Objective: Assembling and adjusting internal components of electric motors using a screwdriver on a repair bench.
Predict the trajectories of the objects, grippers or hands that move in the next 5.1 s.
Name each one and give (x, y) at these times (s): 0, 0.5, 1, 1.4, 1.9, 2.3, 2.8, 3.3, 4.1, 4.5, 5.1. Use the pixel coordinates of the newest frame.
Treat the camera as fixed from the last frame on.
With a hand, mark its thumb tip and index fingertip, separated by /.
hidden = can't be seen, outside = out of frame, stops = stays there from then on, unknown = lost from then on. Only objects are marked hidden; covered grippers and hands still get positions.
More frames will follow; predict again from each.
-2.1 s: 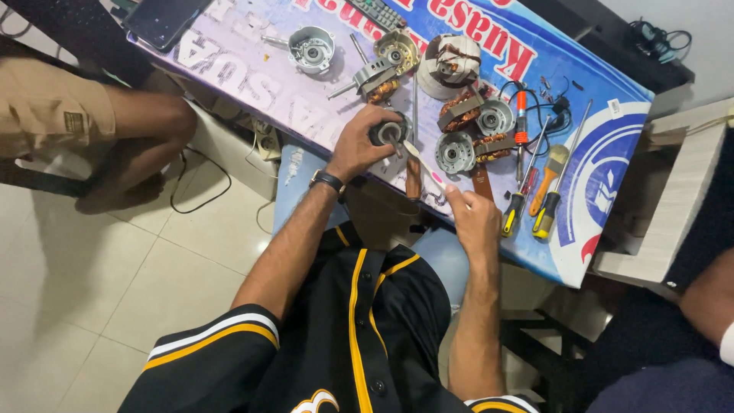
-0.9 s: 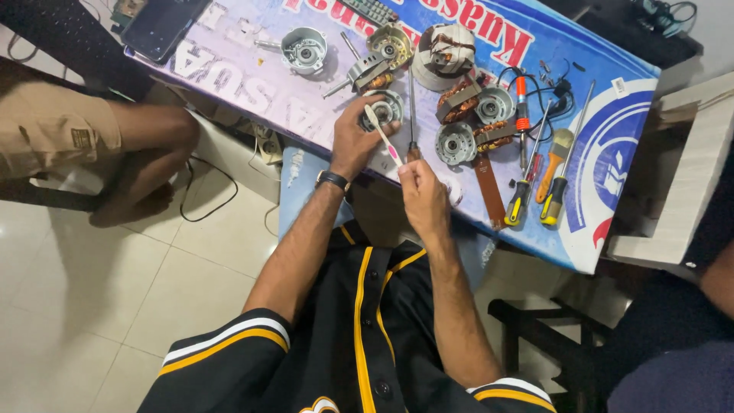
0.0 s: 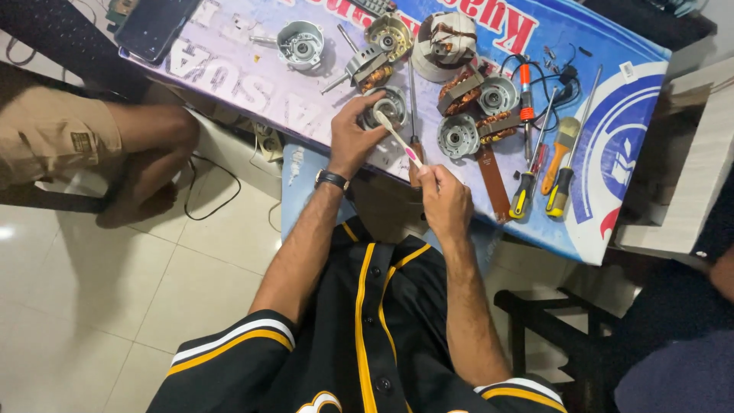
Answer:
white and pink toothbrush: (408, 151) (432, 154) (408, 143) (406, 142) (405, 143) (410, 158) (406, 140) (398, 140) (445, 208) (441, 203) (447, 206)
left hand: (401, 126)/(384, 93) (394, 126)/(381, 92) (396, 131)/(386, 89) (394, 121)/(383, 86) (396, 122)/(383, 89) (397, 117)/(382, 86) (398, 118)/(383, 86) (398, 121)/(385, 88) (395, 124)/(382, 91) (387, 124)/(379, 98) (385, 118)/(389, 86)
right hand: (425, 169)/(420, 179) (444, 178)/(433, 191) (418, 161)/(410, 178) (412, 158)/(412, 183) (409, 157)/(401, 181) (418, 175)/(414, 202) (408, 155)/(413, 183) (406, 157)/(409, 181) (447, 225)/(442, 240) stops

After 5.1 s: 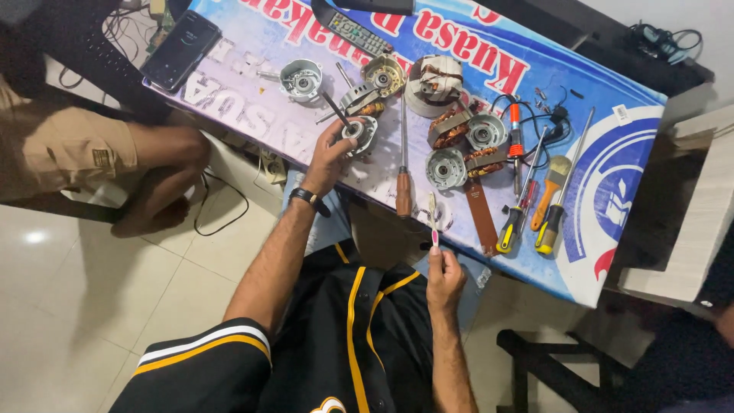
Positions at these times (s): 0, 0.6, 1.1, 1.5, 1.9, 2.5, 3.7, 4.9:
motor rotor with shaft and end cap: (357, 132) (359, 138) (365, 145) stops
left hand: (365, 146)/(372, 117) (370, 146)/(367, 122) (377, 164)/(375, 134) (372, 159)/(377, 134) (359, 157)/(376, 135) (363, 146)/(373, 131) (382, 158)/(371, 130) (384, 155)/(369, 123)

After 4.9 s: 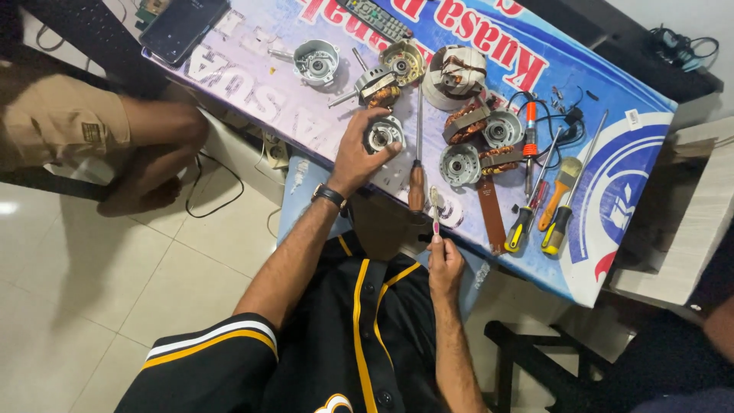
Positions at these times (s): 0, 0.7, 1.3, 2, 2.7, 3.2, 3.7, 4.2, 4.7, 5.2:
white and pink toothbrush: (436, 225) (435, 224) (435, 224) (434, 224) (434, 224) (426, 196) (411, 182) (411, 175) (413, 219) (400, 163)
left hand: (403, 148)/(388, 114) (404, 141)/(385, 110) (404, 142)/(388, 107) (406, 144)/(390, 108) (408, 149)/(390, 110) (411, 146)/(392, 111) (415, 152)/(397, 113) stops
right hand: (436, 237)/(428, 252) (437, 237)/(428, 252) (436, 237)/(428, 252) (434, 236)/(428, 251) (437, 238)/(430, 254) (431, 220)/(432, 195) (418, 204)/(413, 178) (416, 194)/(411, 170) (426, 237)/(417, 213) (407, 180)/(402, 171)

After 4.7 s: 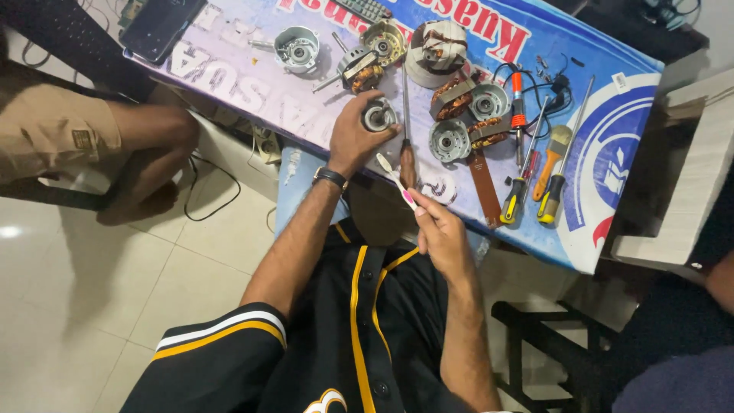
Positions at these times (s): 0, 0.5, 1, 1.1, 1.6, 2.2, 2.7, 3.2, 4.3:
white and pink toothbrush: (407, 196) (387, 140) (403, 179) (397, 169) (407, 172) (388, 141) (400, 161) (402, 164) (395, 167)
right hand: (421, 212)/(411, 190) (398, 158)/(392, 150) (416, 202)/(403, 210) (407, 190)/(396, 198) (415, 198)/(403, 205) (395, 160)/(392, 182) (413, 182)/(407, 202) (414, 183)/(412, 205) (407, 189)/(402, 209)

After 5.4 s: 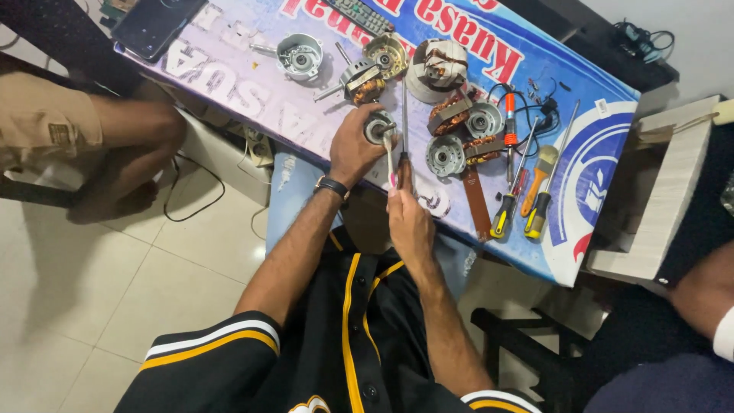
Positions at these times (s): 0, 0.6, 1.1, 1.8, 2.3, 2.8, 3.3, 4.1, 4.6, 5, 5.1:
white and pink toothbrush: (391, 176) (448, 179) (432, 160) stops
brown and green circuit board strip: (476, 202) (476, 202) (466, 191) (465, 200) (451, 205) (404, 169) (405, 168) (405, 170) (394, 172) stops
right hand: (392, 188)/(389, 210) (436, 198)/(447, 177) (461, 211)/(471, 195) (458, 203)/(479, 197) (453, 191)/(453, 188) (400, 162)/(403, 156) (401, 163)/(407, 158) (398, 164)/(400, 161) (391, 163)/(393, 165) (391, 165)/(393, 166) (386, 167)/(389, 168)

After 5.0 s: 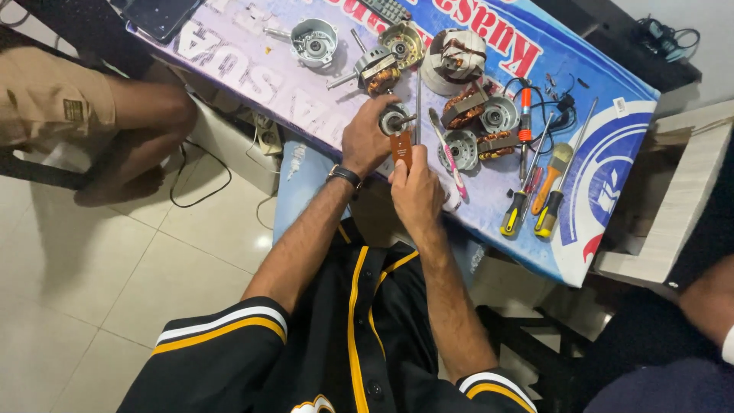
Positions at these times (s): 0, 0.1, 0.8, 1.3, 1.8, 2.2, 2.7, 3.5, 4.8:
white and pink toothbrush: (450, 155) (450, 155) (450, 155) (450, 155) (450, 155) (450, 155) (450, 155) (450, 155) (407, 193)
brown and green circuit board strip: (403, 164) (402, 162) (409, 163) (421, 147) (415, 147) (419, 179) (453, 204) (495, 189) (494, 188)
right hand: (402, 157)/(405, 159) (397, 159)/(400, 161) (407, 159)/(411, 153) (421, 138)/(422, 130) (413, 141)/(413, 137) (425, 158)/(417, 157) (474, 171)/(444, 180) (482, 187)/(508, 170) (403, 207)/(406, 194)

